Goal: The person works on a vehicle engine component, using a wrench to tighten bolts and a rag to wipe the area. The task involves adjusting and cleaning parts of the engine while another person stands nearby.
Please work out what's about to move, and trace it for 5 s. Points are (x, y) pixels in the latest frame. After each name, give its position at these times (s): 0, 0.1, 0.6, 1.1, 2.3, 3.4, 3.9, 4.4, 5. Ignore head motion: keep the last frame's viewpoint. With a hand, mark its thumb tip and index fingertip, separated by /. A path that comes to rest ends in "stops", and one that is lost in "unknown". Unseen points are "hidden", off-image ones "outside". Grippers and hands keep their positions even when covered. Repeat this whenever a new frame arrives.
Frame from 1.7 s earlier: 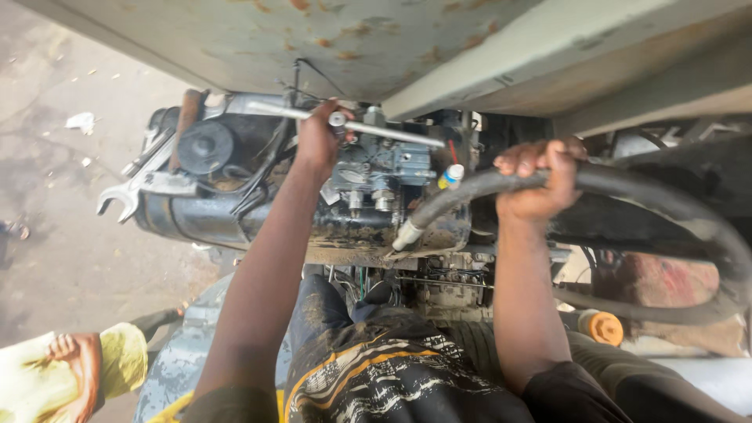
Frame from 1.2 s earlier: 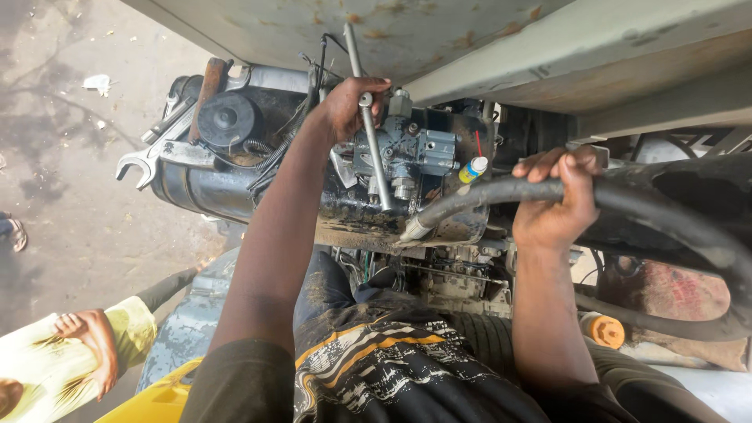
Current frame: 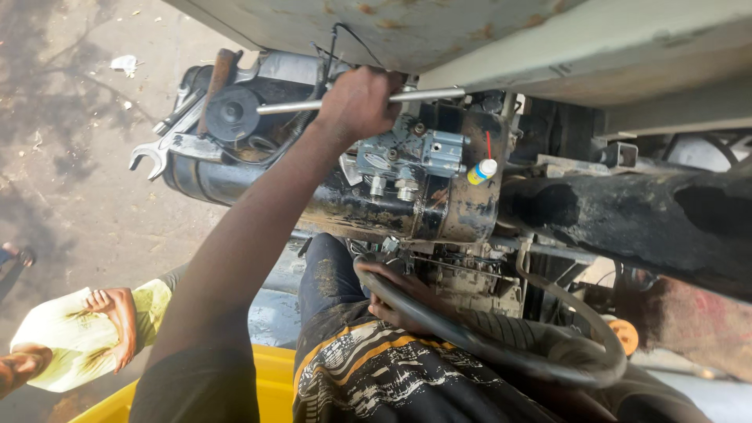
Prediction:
silver T-handle socket wrench: (358, 101) (356, 101) (366, 98) (365, 99) (383, 90) (364, 97) (364, 103) stops
black rubber hose: (488, 348) (485, 342) (446, 284) stops
left hand: (387, 99)/(388, 94) (389, 96)/(385, 90) (403, 113)/(382, 108) (338, 74)/(372, 79) (373, 117)/(390, 100) (378, 98)/(354, 68) (363, 91)/(375, 88) (366, 95)/(374, 92) (369, 92)/(379, 96)
right hand: (374, 310)/(365, 269) (375, 307)/(367, 269) (460, 346)/(446, 332) (418, 81)/(390, 51) (389, 133)/(394, 102) (388, 98)/(369, 59) (372, 113)/(370, 77) (370, 120)/(374, 64) (372, 118)/(383, 74)

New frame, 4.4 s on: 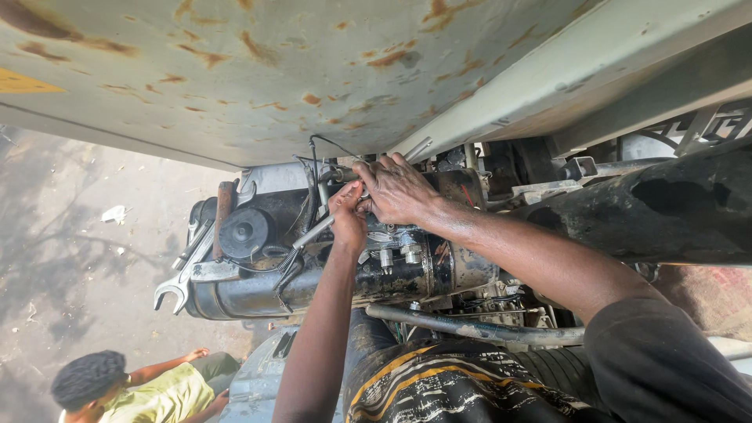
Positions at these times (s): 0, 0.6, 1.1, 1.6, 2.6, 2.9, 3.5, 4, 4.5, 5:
silver T-handle socket wrench: (358, 195) (362, 196) (362, 192) (360, 195) (377, 201) (381, 215) (376, 214) (408, 214) (402, 215) (399, 225)
left hand: (356, 185)/(362, 182) (359, 184)/(369, 184) (361, 208)/(359, 192) (357, 215)/(354, 194) (370, 218)/(366, 203) (368, 217)/(368, 201) (364, 217)/(355, 191) (426, 203)/(431, 182) (423, 214)/(414, 187) (417, 199)/(408, 201)
right hand: (369, 207)/(360, 164) (370, 205)/(369, 169) (359, 209)/(353, 192) (357, 215)/(351, 194) (369, 209)/(368, 198) (379, 221)/(376, 211) (371, 218)/(380, 201) (451, 257)/(454, 225) (420, 301)/(421, 282) (410, 324)/(406, 303)

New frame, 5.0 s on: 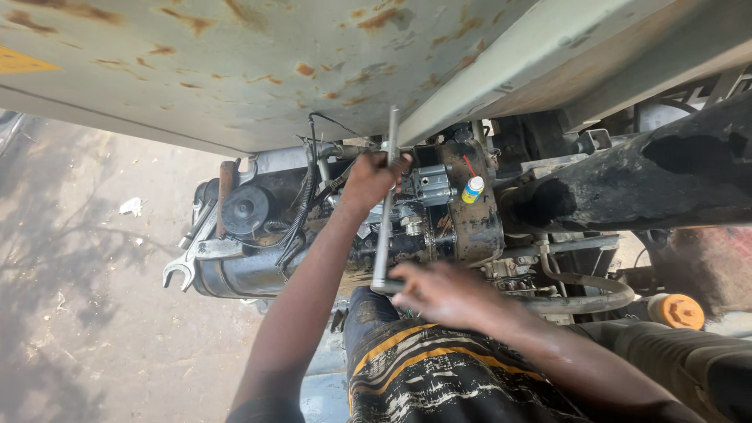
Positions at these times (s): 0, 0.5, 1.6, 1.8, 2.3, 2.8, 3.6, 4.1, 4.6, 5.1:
left hand: (408, 167)/(399, 171) (408, 190)/(397, 165) (406, 188)/(399, 169) (359, 165)/(382, 171) (404, 189)/(393, 164) (402, 193)/(400, 171) (379, 154)/(399, 174) (298, 158)/(310, 158) (331, 129)/(339, 130) (335, 123)/(344, 124)
right hand: (400, 292)/(397, 273) (410, 262)/(420, 226) (391, 268)/(407, 245) (381, 251)/(393, 242) (389, 269)/(386, 252) (391, 289)/(409, 263) (412, 188)/(432, 182) (388, 209)/(382, 205) (382, 200)/(379, 194) (375, 196)/(375, 191)

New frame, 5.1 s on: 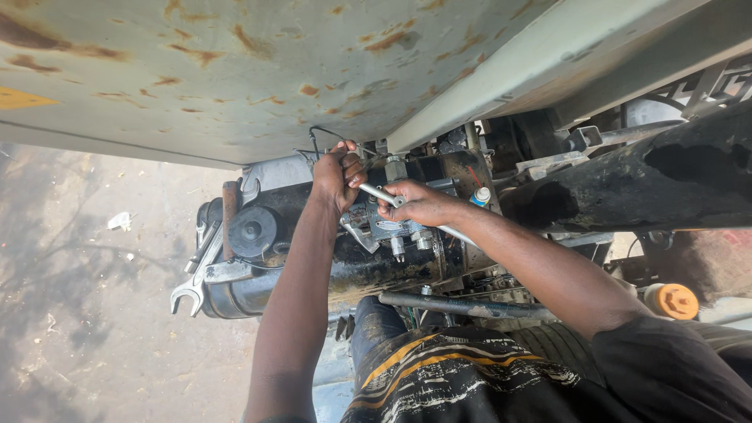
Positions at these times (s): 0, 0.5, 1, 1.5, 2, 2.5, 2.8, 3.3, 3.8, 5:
silver T-handle socket wrench: (397, 202) (401, 200) (399, 199) (402, 200) (395, 203) (411, 162) (411, 165) (412, 171) (403, 166) (415, 158)
left hand: (342, 146)/(351, 147) (346, 145)/(352, 146) (353, 143)/(358, 143) (353, 140)/(361, 141) (310, 173)/(343, 165) (392, 186)/(398, 173) (395, 185)/(398, 175) (352, 169)/(361, 161) (379, 170)/(377, 166) (388, 145)/(385, 136)
right hand: (385, 218)/(384, 213) (383, 216)/(385, 211) (383, 215)/(387, 210) (384, 212)/(393, 201) (383, 209)/(392, 199) (404, 182)/(406, 167) (410, 182)/(406, 172) (411, 187)/(404, 177) (404, 176)/(413, 156) (414, 181)/(406, 168)

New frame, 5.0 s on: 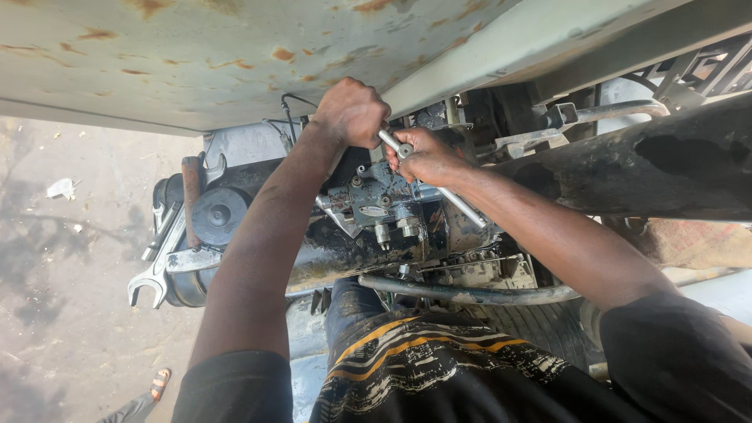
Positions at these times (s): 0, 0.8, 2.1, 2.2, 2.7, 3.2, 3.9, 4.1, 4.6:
silver T-handle socket wrench: (404, 150) (403, 150) (368, 160) (355, 170) (354, 172) (328, 176) (377, 168) (371, 173) (369, 175)
beige frayed rag: hidden hidden (270, 325) (270, 325) (270, 325) (320, 260) (384, 178) (388, 193) (369, 211)
left hand: (374, 134)/(370, 124) (372, 130)/(374, 120) (341, 196)/(329, 199) (349, 213)/(326, 220) (291, 227)/(277, 198) (226, 290)/(213, 286) (338, 209)/(331, 157) (336, 208)/(341, 155) (329, 198)/(334, 171)
right hand: (403, 177)/(395, 163) (399, 177)/(391, 161) (364, 182)/(355, 178) (338, 178)/(339, 182) (343, 191)/(350, 191) (324, 177)/(325, 174) (376, 177)/(379, 154) (390, 177)/(381, 149) (388, 164)/(387, 141)

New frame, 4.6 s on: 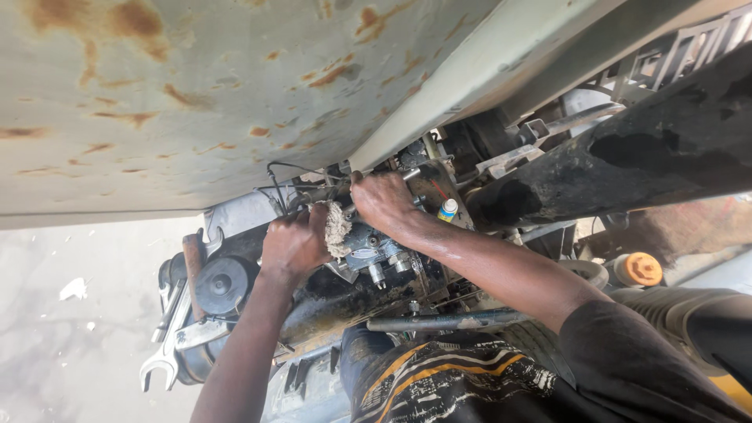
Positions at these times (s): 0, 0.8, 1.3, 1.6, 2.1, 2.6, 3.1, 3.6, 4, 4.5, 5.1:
silver T-handle socket wrench: (351, 208) (354, 213) (343, 218) (341, 219) (339, 216) (338, 208) (336, 203) (299, 143) (297, 231) (230, 335) outside
beige frayed rag: (336, 230) (344, 231) (244, 296) (372, 351) (359, 252) (361, 220) (350, 194) (294, 152) (302, 183) (371, 244) (588, 154)
left hand: (318, 235)/(318, 210) (319, 236)/(322, 202) (206, 282)/(221, 257) (342, 309)/(336, 285) (321, 216)/(342, 213) (322, 206)/(335, 199) (334, 196)/(335, 194) (276, 129)/(288, 112) (270, 248)/(280, 215) (149, 356)/(182, 336) outside
right hand: (369, 196)/(364, 175) (376, 202)/(373, 190) (343, 230)/(337, 220) (343, 231)/(345, 219) (333, 208)/(313, 201) (321, 200)/(318, 201) (325, 197)/(349, 211) (302, 152)/(282, 117) (351, 263)/(342, 231) (396, 248)/(387, 225) (611, 116)/(569, 109)

